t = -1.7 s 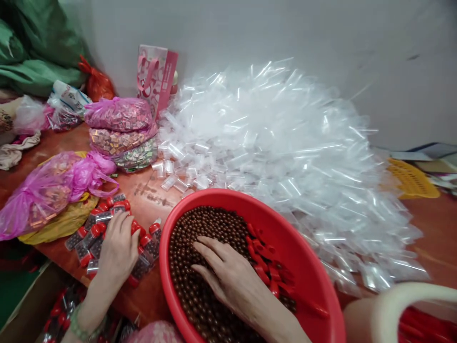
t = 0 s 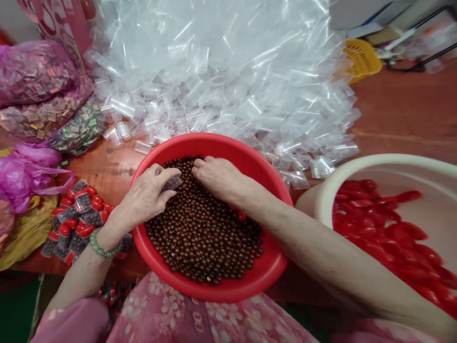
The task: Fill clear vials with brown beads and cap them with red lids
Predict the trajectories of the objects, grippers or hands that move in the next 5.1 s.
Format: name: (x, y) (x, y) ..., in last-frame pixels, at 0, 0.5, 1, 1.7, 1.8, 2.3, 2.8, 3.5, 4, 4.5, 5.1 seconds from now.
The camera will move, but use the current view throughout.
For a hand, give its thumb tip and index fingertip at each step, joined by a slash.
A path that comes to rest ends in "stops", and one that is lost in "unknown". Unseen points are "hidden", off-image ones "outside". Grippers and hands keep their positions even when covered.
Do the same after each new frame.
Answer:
clear plastic vial: (172, 182) hidden hidden hidden hidden hidden (181, 213) (187, 200) (186, 204) (185, 204) (179, 201)
red flip lid: hidden hidden hidden hidden hidden hidden hidden (217, 190) (207, 194) (197, 198) (211, 191)
left hand: (172, 190)/(181, 174) (159, 188)/(167, 191) (160, 197)/(161, 200) (162, 203)/(158, 207) (166, 198)/(162, 204) (178, 201)/(180, 207) (178, 222)/(189, 217) (198, 218)/(200, 205) (199, 218)/(198, 214) (193, 219)/(193, 215) (187, 216)/(189, 206)
right hand: (201, 174)/(197, 177) (196, 215)/(184, 217) (202, 217)/(190, 211) (222, 217)/(202, 222) (221, 218)/(201, 222) (240, 208)/(216, 204) (227, 187)/(218, 186) (221, 165)/(220, 159) (186, 219)/(182, 199) (179, 219)/(188, 205) (185, 206)/(193, 190)

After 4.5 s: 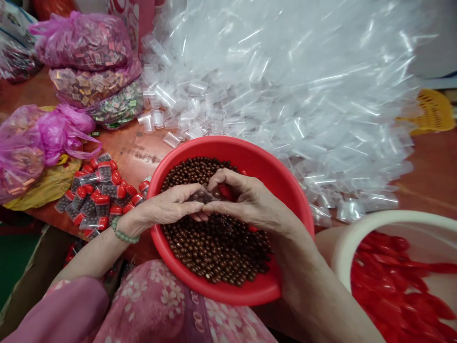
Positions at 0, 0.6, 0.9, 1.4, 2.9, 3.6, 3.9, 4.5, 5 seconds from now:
clear plastic vial: (204, 197) (199, 195) (195, 191) (192, 190) (182, 190) (194, 196) (195, 199) (191, 197) (191, 208)
red flip lid: (226, 191) (241, 189) (235, 198) (213, 187) (204, 193) (211, 184) (206, 189) (200, 185) (200, 196)
left hand: (215, 209)/(213, 208) (213, 204)/(212, 198) (216, 204)/(208, 193) (215, 199)/(205, 189) (209, 199)/(197, 191) (216, 207)/(218, 200) (215, 210)/(218, 204) (221, 205)/(210, 208) (226, 224)/(218, 215)
right hand: (202, 205)/(212, 197) (209, 196)/(221, 184) (242, 151)/(239, 158) (227, 168)/(217, 165) (203, 202)/(206, 188) (213, 190)/(221, 181) (211, 193)/(213, 187) (190, 215)/(202, 178) (198, 215)/(202, 183)

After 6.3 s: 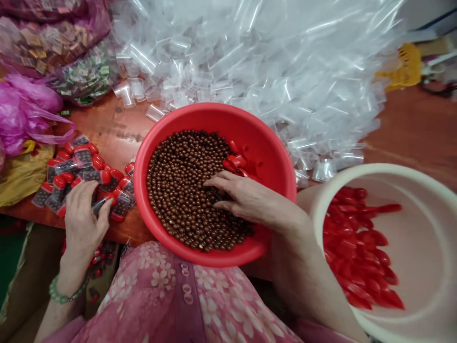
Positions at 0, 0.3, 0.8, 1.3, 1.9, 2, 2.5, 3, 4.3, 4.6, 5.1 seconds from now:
clear plastic vial: (101, 204) (76, 216) stops
red flip lid: (114, 197) (89, 216) stops
clear plastic vial: hidden hidden (192, 188) (191, 175) (189, 182) (187, 180) (183, 181) (192, 188) (186, 183) (187, 182) (190, 186)
red flip lid: hidden hidden hidden (234, 160) (216, 168) (219, 164) (223, 191) (236, 190) (220, 151) (201, 161) (202, 175)
left hand: (113, 200)/(104, 183) (151, 191)/(155, 177) (193, 195)/(202, 177) (202, 183)/(202, 181) (197, 189)/(193, 193) (197, 189)/(191, 195) (189, 186)/(186, 191) (216, 196)/(207, 192) (208, 191)/(202, 184) (210, 189)/(211, 176) (206, 194)/(209, 191)
right hand: (216, 199)/(202, 187) (217, 189)/(204, 186) (206, 191)/(191, 181) (239, 172)/(237, 174) (229, 166)/(226, 164) (230, 166)/(229, 160) (213, 168)/(220, 154) (235, 145)/(226, 165) (227, 143)/(231, 135) (215, 151)/(221, 149) (209, 176)/(208, 155)

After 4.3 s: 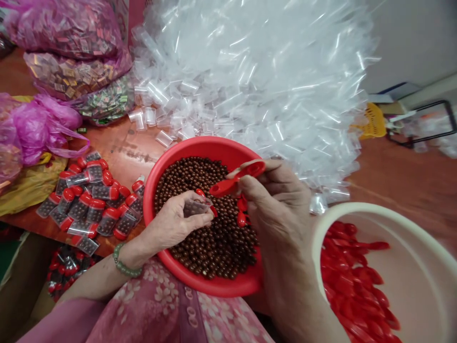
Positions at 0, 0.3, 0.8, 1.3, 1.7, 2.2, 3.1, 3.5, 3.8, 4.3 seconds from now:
clear plastic vial: (196, 208) (197, 207) (200, 211) (199, 217) (197, 213) (193, 213) (190, 210) (190, 213) (184, 221) hidden
red flip lid: (230, 183) (213, 190) (212, 202) (207, 210) (201, 198) (198, 202) (193, 200) (192, 204) (184, 211) hidden
left hand: (217, 218)/(211, 211) (220, 217)/(219, 203) (215, 221)/(218, 217) (218, 226)/(219, 227) (218, 226)/(212, 223) (220, 225)/(200, 224) (221, 222)/(206, 222) (216, 225)/(201, 230) (210, 227)/(196, 230) (116, 202)/(116, 191)
right hand: (237, 177)/(240, 170) (227, 184)/(231, 182) (219, 205)/(219, 185) (208, 216)/(191, 204) (205, 200)/(204, 188) (203, 211)/(196, 193) (184, 224)/(186, 188) (182, 226)/(182, 193) (179, 234)/(176, 202) (140, 232)/(133, 189)

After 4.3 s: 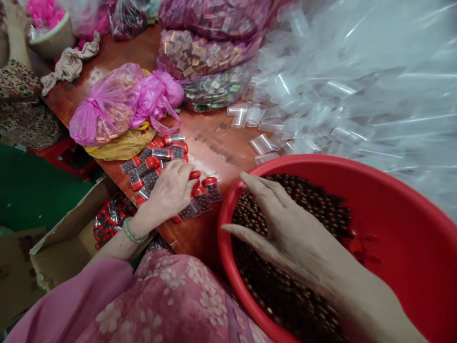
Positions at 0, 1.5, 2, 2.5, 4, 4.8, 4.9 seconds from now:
pile of filled red-capped vials: (166, 176) (120, 199) hidden hidden hidden hidden hidden
bead-filled vial with red lid: (174, 139) (174, 139) (169, 144) (129, 193) hidden hidden hidden
left hand: (196, 180)/(197, 170) (116, 207)/(119, 199) (135, 198)/(133, 181) (102, 208)/(107, 211) (136, 199)/(138, 207) unknown
right hand: (221, 220)/(232, 174) (122, 236)/(131, 222) (159, 156)/(168, 145) (130, 209)/(124, 192) (185, 241)/(182, 222) (332, 242)/(314, 234) (318, 224)/(311, 223)

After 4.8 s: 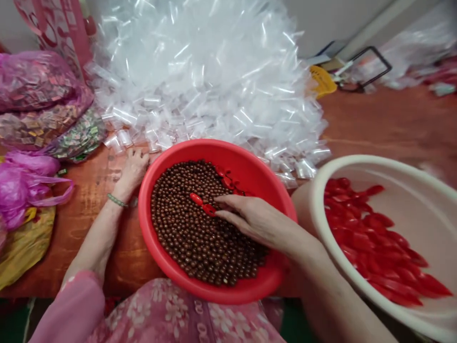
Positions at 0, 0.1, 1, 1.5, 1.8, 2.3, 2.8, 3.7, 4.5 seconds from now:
red flip lid: (203, 204) (204, 204) (212, 177) (203, 174) (204, 172) (211, 178) stops
clear plastic vial: hidden hidden hidden (185, 201) (197, 209) (220, 224) (236, 218) (217, 213) (200, 208)
red flip lid: hidden hidden hidden hidden hidden (253, 204) (242, 194) (233, 201) (231, 198)
right hand: (217, 209)/(210, 207) (205, 200)/(205, 199) (212, 182)/(208, 180) (210, 189)/(207, 185) (213, 188)/(209, 184) (232, 175)/(224, 170) (238, 202)/(241, 197) (238, 201)/(229, 195) (230, 188)/(229, 192)

